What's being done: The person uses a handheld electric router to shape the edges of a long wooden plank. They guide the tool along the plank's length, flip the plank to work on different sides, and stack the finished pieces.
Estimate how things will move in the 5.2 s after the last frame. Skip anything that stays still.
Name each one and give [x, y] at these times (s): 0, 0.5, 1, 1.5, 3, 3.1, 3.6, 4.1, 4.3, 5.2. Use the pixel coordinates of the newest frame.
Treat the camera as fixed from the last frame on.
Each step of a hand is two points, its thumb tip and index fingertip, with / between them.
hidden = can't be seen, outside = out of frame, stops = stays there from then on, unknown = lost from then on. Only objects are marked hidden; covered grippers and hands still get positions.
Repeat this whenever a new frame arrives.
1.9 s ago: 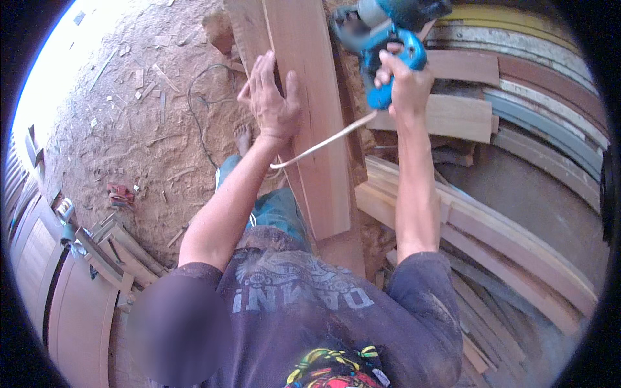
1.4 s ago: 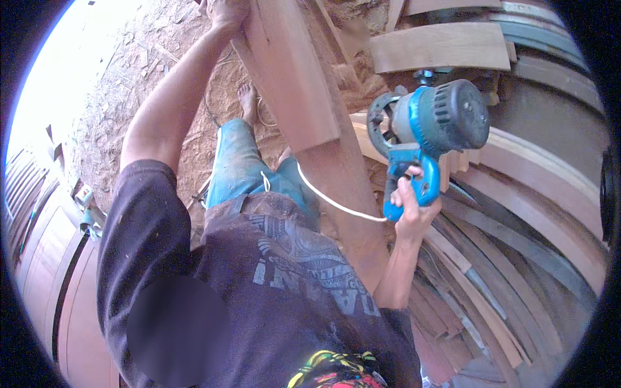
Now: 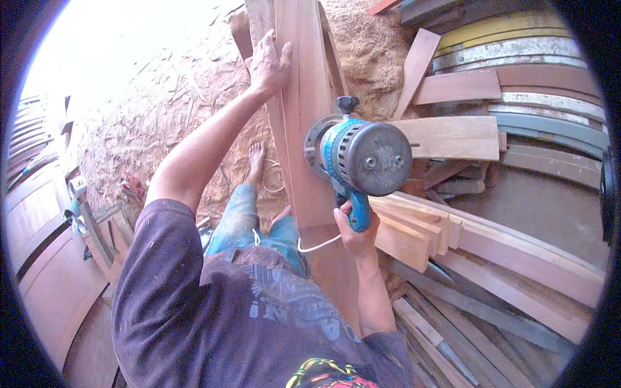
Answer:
blue electric router: [357, 157] [350, 70] outside outside [364, 286] [366, 285] [362, 283] [370, 282] stops
long reddish wooden plank: [305, 82] [305, 82] [305, 82] [305, 82] [307, 91] [325, 88] [279, 82] [293, 102] [299, 105] [318, 96]
left hand: [289, 45]/[270, 32] [285, 43]/[273, 28] [289, 53]/[273, 36] [292, 55]/[275, 39] [296, 100]/[346, 82] [313, 105]/[352, 79] [234, 131]/[214, 96] [271, 192]/[255, 188] [276, 194]/[258, 183] [300, 195]/[294, 161]
right hand: [336, 209]/[342, 208] [333, 121]/[339, 120] [324, 41]/[327, 38] outside [341, 308]/[347, 305] [342, 309]/[348, 306] [351, 311]/[355, 305] [357, 309]/[361, 303] stops

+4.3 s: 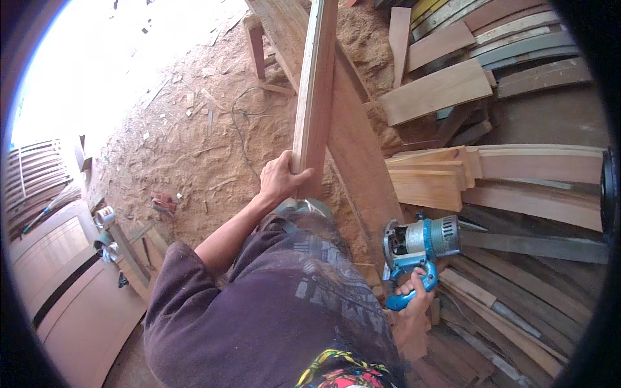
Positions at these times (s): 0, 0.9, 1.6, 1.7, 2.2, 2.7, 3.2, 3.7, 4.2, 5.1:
long reddish wooden plank: [316, 87] [332, 79] [315, 81] [311, 82] [299, 84] [328, 84] [323, 98] [315, 93] [301, 88] [290, 54]
left hand: [311, 171]/[291, 165] [334, 169]/[321, 142] [292, 166]/[302, 168] [281, 162]/[294, 166] [258, 150]/[287, 150] [280, 172]/[263, 128] [284, 145]/[281, 155] [326, 142]/[313, 150] [319, 166]/[362, 150] [307, 139]/[350, 122]

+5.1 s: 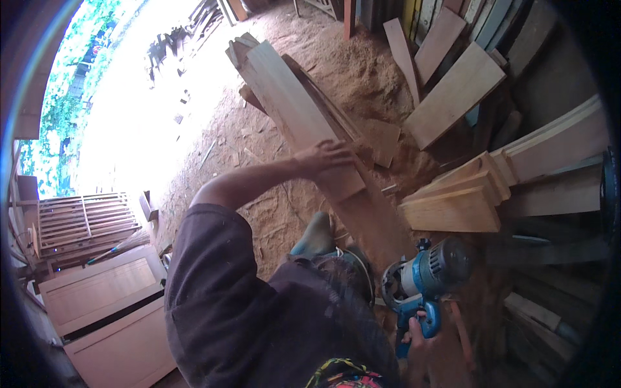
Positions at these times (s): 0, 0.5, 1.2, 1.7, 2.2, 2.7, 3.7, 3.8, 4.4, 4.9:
blue electric router: [425, 277] [414, 282] [348, 81] [269, 22] [266, 25] [267, 27] [295, 55] [297, 56] [331, 98] [375, 160]
long reddish wooden plank: [296, 109] [299, 108] [316, 105] stops
left hand: [319, 186]/[353, 162] [323, 185]/[355, 150] [279, 71]/[260, 71] [281, 72]/[261, 70] [279, 71]/[259, 69] [279, 69]/[259, 69] [294, 78]/[267, 82] [295, 82]/[267, 84] [324, 127]/[288, 121] [357, 180]/[315, 166]
right hand: [413, 320]/[421, 311] [396, 326]/[404, 320] [344, 113]/[353, 111] [276, 38]/[279, 37] [274, 43]/[275, 42] [275, 47]/[276, 46] [308, 87]/[309, 86] [310, 90]/[311, 89] [346, 145]/[346, 144] [378, 212]/[381, 208]

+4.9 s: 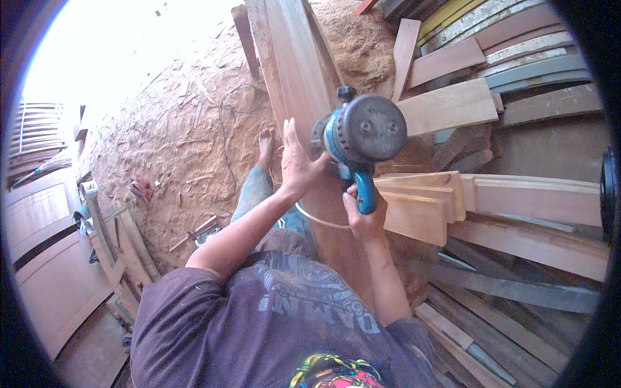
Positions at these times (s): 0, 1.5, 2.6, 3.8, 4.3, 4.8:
blue electric router: [361, 138] outside outside [347, 88] [363, 175] [366, 177]
left hand: [330, 151]/[287, 119] [284, 13]/[270, 3] [292, 3]/[263, 0] [319, 111]/[280, 90] [332, 180]/[291, 142] [297, 78]/[270, 65]
right hand: [346, 194]/[350, 190] outside [309, 12]/[311, 11] [341, 147]/[342, 147] [351, 225]/[355, 225] [354, 225]/[357, 225]

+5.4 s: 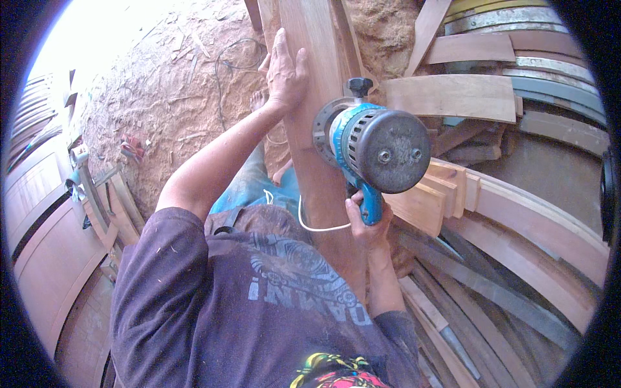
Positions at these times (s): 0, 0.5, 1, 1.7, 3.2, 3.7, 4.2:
blue electric router: [373, 150] [372, 137] [365, 128] [368, 106] [359, 18] outside outside
left hand: [303, 52]/[279, 32] [304, 54]/[280, 33] [290, 32]/[270, 18] outside outside stops
right hand: [350, 200]/[354, 200] [348, 190]/[353, 190] [345, 179]/[349, 180] [344, 155]/[349, 157] [342, 63]/[346, 62] [338, 30]/[342, 30] [335, 7]/[337, 6]

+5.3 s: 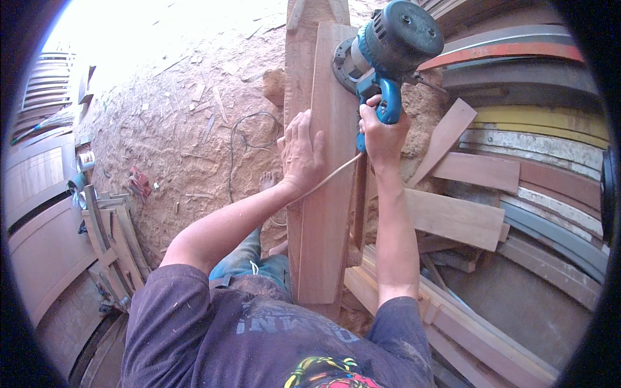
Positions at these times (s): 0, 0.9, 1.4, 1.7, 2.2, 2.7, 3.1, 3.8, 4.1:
blue electric router: [385, 54] [384, 28] [384, 17] [384, 74] [383, 236] [349, 306] [354, 300] [359, 266] [370, 229]
left hand: [321, 134]/[307, 112] [321, 140]/[308, 114] [323, 136]/[309, 111] [324, 132]/[310, 110] [315, 105]/[300, 83] [321, 158]/[299, 130] [323, 156]/[300, 127] [319, 169]/[300, 143] [320, 168]/[306, 139]
right hand: [366, 106]/[368, 105] [369, 70]/[371, 67] [372, 54]/[375, 50] [373, 90]/[375, 85] [350, 278]/[356, 271] [323, 331]/[329, 330] [326, 327]/[329, 329] [332, 301]/[336, 303] [338, 271]/[343, 273]

